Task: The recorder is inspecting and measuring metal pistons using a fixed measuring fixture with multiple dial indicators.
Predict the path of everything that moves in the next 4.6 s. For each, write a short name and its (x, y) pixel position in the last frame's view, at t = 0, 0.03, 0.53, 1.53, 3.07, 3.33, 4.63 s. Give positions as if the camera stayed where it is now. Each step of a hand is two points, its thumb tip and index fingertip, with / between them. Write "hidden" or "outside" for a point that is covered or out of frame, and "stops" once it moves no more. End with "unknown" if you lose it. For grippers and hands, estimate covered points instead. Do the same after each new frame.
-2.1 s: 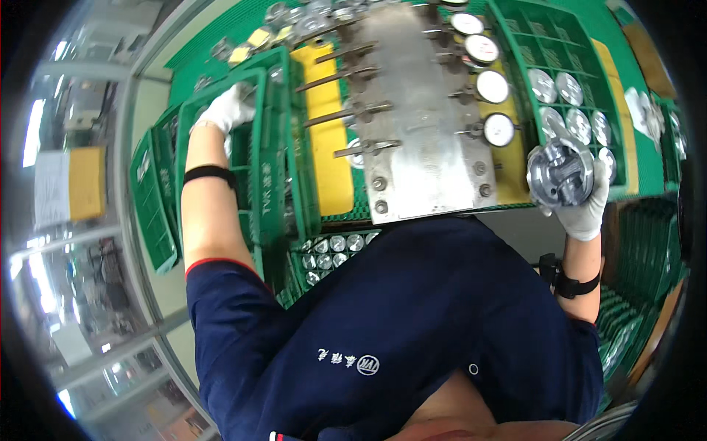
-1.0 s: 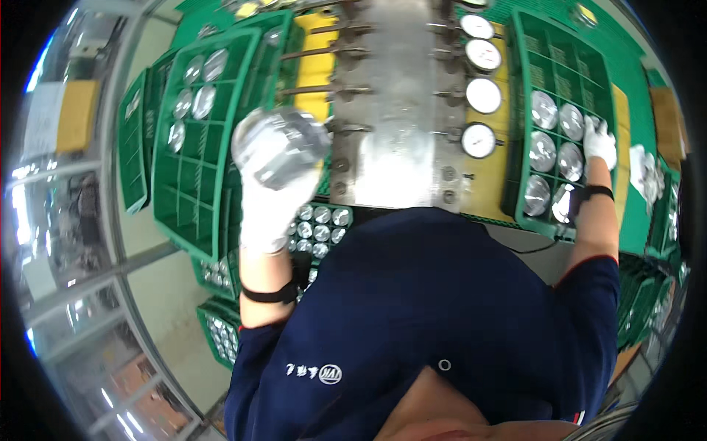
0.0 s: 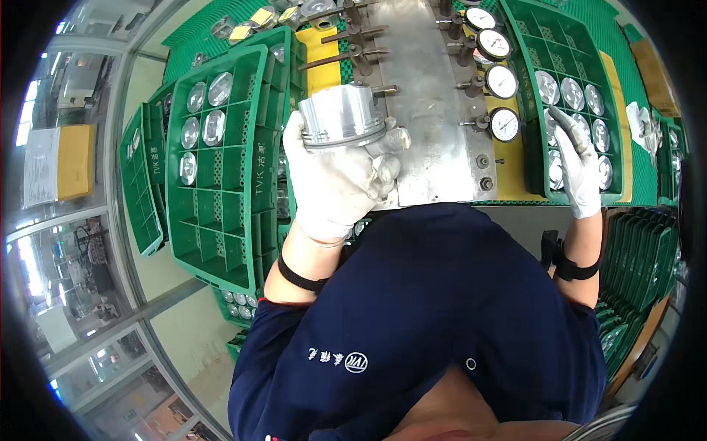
silver metal piston: (341, 117) (341, 116) (434, 153) (436, 122) (586, 66) (553, 53) (537, 56)
silver metal piston: (213, 127) (213, 127) (213, 127) (213, 127) (205, 125) (213, 145) (339, 141)
left hand: (297, 107)/(387, 106) (296, 107)/(388, 107) (433, 178)/(432, 113) (435, 143)/(428, 89) (205, 142)/(192, 106) (244, 162)/(189, 127) (303, 119)/(377, 117)
right hand: (556, 131)/(555, 109) (555, 133)/(553, 111) (490, 160)/(480, 137) (452, 177)/(459, 130) (596, 61)/(590, 52) (544, 51)/(549, 33) (515, 152)/(504, 124)

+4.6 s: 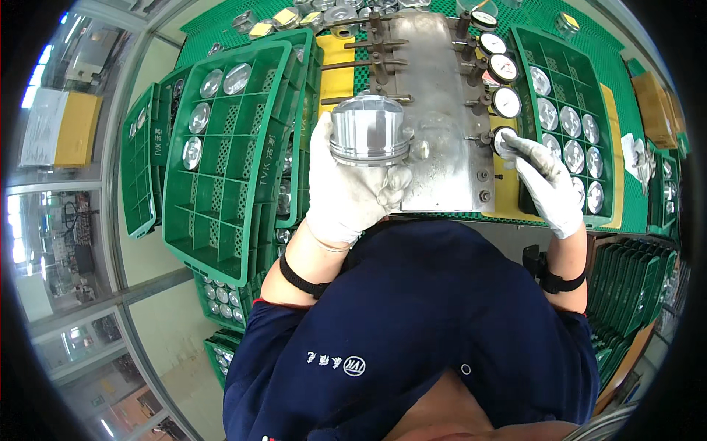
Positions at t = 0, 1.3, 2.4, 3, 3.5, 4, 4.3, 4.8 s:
silver metal piston: (368, 130) (445, 153) (445, 133) (503, 173) (599, 251) (615, 134) (576, 82) (563, 79)
silver metal piston: (236, 78) (236, 78) (236, 78) (236, 78) (245, 71) (214, 65) (303, 88) (291, 148)
left hand: (329, 110)/(400, 116) (446, 176)/(445, 124) (442, 152)/(442, 104) (444, 136)/(448, 69) (252, 87)/(242, 64) (227, 75)/(197, 41) (316, 112)/(278, 41) (325, 185)/(228, 135)
right hand: (516, 165)/(508, 139) (482, 183)/(473, 165) (456, 180)/(465, 148) (549, 170)/(479, 154) (618, 287)/(614, 218) (625, 135)/(616, 120) (569, 75)/(584, 71) (555, 78)/(570, 72)

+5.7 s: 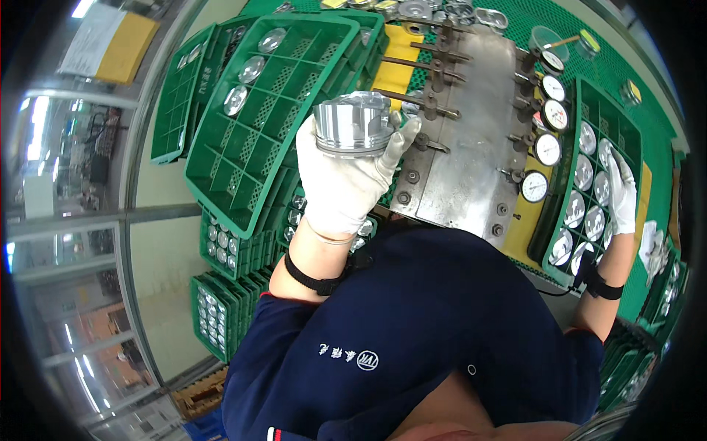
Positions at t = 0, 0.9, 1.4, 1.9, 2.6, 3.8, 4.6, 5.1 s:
silver metal piston: (353, 125) (453, 126) (522, 183) (538, 195) (540, 238) hidden hidden hidden
left hand: (329, 110)/(375, 95) (433, 101)/(481, 127) (501, 166)/(522, 131) (518, 163)/(558, 135) (521, 226)/(552, 211) (356, 95)/(363, 77) (203, 67)/(198, 47) (224, 109)/(229, 78)
right hand: (611, 161)/(609, 149) (541, 223)/(551, 188) (526, 191)/(516, 186) (559, 205)/(538, 197) (528, 261)/(536, 233) (609, 304)/(616, 298) (578, 321)/(582, 314) (603, 297)/(607, 285)

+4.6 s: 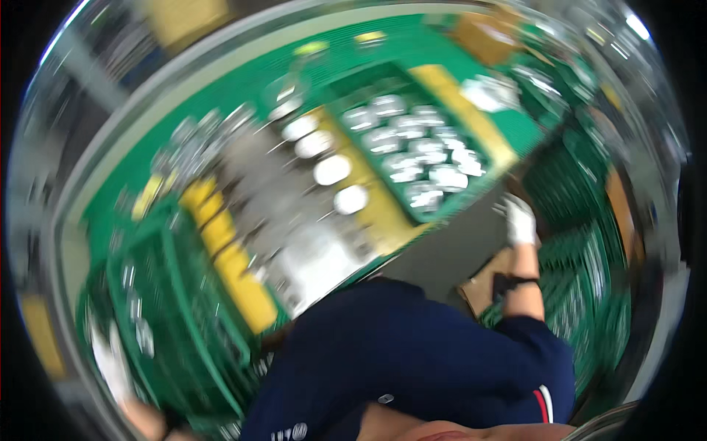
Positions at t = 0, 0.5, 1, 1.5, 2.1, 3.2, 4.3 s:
silver metal piston: (145, 337) (145, 337) (148, 327) (153, 366) (167, 363) (180, 312) (271, 274)
left hand: (109, 324)/(93, 310) (147, 346)/(130, 319) (152, 332)/(133, 311) (179, 364)/(127, 361) (155, 384)/(144, 343) (167, 313)/(204, 277) (244, 260)/(299, 242)
right hand: (509, 201)/(507, 194) (496, 173)/(490, 163) (395, 401)/(355, 390) (296, 384)/(280, 382) (312, 264)/(282, 278) (392, 170)/(364, 153) (294, 271)/(283, 261)

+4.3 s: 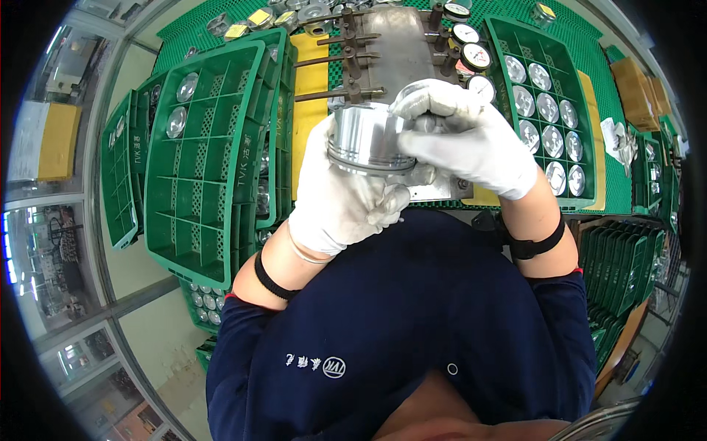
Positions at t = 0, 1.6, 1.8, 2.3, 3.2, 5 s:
silver metal piston: (370, 139) (440, 118) (454, 112) (468, 115) (503, 121) hidden
left hand: (342, 110)/(416, 125) (389, 72)/(428, 41) (438, 87)/(454, 56) (450, 88)/(467, 58) (518, 84)/(531, 94) (325, 106)/(303, 61)
right hand: (403, 148)/(392, 132) (475, 121)/(441, 119) (493, 127)/(460, 116) (503, 128)/(473, 125) (487, 180)/(495, 151) (590, 164)/(589, 152)

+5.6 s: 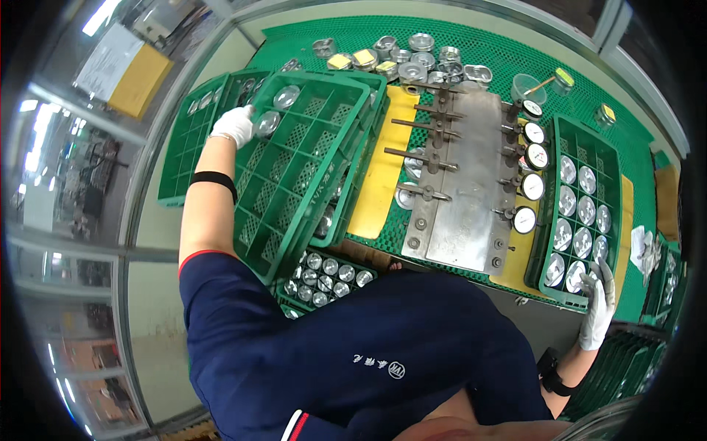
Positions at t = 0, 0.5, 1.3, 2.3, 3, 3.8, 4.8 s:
silver metal piston: (266, 123) (272, 121) (296, 161) (320, 186) (471, 224) (471, 202) (478, 230)
left hand: (255, 127)/(249, 110) (269, 140)/(274, 98) (302, 181)/(260, 127) (299, 178)/(333, 161) (466, 242)/(490, 205) (463, 220)/(478, 176) (473, 241)/(493, 199)
right hand: (601, 281)/(602, 262) (552, 311)/(560, 291) (526, 227)/(520, 203) (519, 245)/(512, 221) (501, 244)/(495, 225) (469, 253)/(483, 217) (470, 258)/(469, 229)

